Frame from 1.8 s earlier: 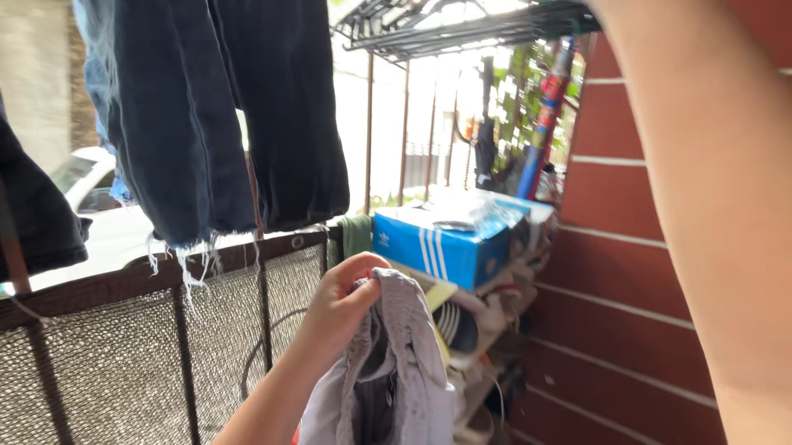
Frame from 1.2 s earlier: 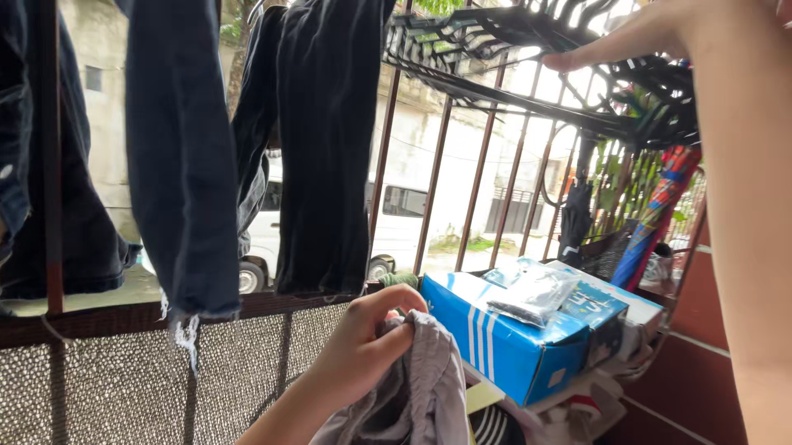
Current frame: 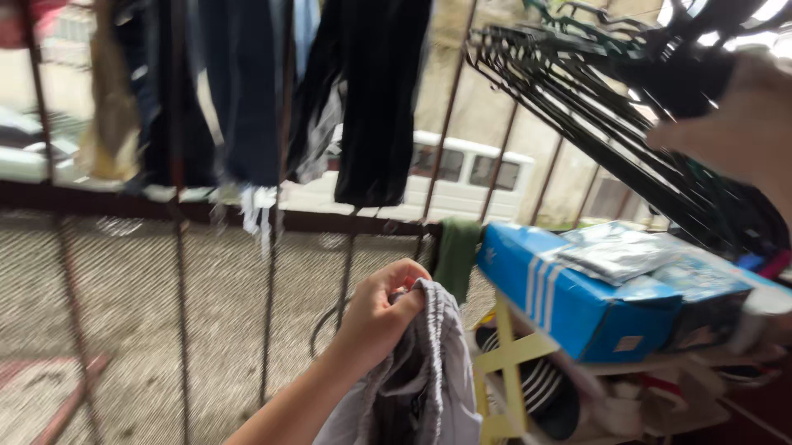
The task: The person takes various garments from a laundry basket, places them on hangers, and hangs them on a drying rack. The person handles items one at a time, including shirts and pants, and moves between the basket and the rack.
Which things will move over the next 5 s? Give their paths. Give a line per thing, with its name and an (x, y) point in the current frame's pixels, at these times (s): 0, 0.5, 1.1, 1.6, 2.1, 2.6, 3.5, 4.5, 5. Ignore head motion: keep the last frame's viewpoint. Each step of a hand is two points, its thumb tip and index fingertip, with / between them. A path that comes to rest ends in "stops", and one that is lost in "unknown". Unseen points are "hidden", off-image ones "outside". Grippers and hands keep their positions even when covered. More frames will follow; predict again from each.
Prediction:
light grey drawstring shorts: (415, 377) outside hidden hidden hidden hidden hidden hidden hidden
bundle of black and green hangers: (631, 124) (484, 283) outside hidden hidden hidden hidden hidden hidden
left hand: (427, 291)/(429, 292) outside/(361, 429) unknown

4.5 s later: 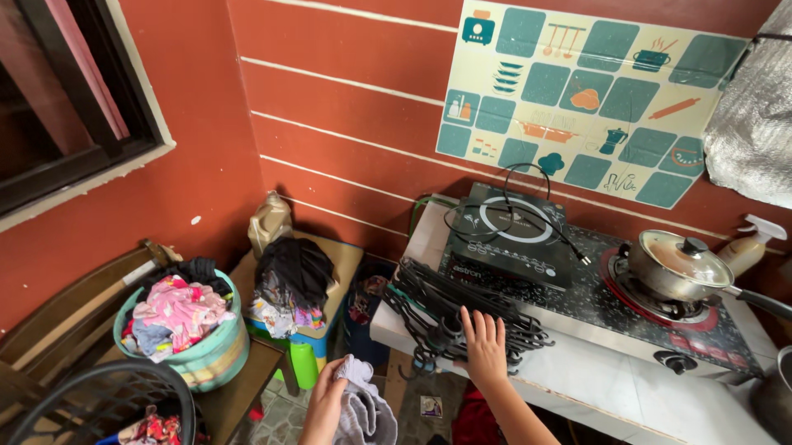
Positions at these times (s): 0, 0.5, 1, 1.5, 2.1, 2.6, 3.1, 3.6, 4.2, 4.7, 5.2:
light grey drawstring shorts: (363, 405) (366, 411) (339, 442) outside outside outside outside outside outside outside outside
single black hanger: hidden hidden hidden hidden (410, 312) outside outside outside outside outside outside
left hand: (343, 376)/(347, 361) (346, 385)/(348, 369) (326, 405)/(322, 389) (326, 412)/(322, 394) outside/(235, 437) outside outside outside outside outside outside
right hand: (455, 368)/(465, 306) (466, 343)/(470, 305) (468, 313)/(470, 307) (370, 414)/(373, 356) (416, 366)/(418, 355) outside outside outside outside outside outside

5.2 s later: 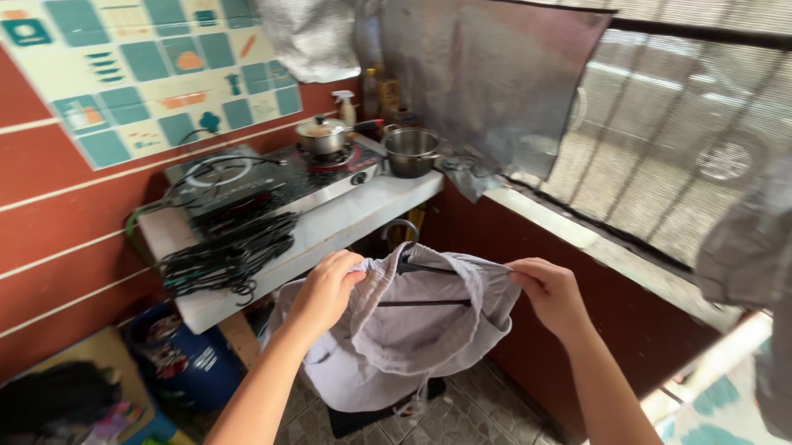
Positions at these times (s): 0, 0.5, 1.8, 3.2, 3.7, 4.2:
light grey drawstring shorts: (396, 328) (524, 297) hidden hidden hidden hidden
single black hanger: (412, 274) (507, 215) hidden hidden hidden hidden
left hand: (363, 276)/(364, 264) (460, 211)/(455, 191) (598, 163)/(582, 95) outside outside outside
right hand: (508, 278)/(499, 269) (624, 266)/(621, 254) outside outside outside outside

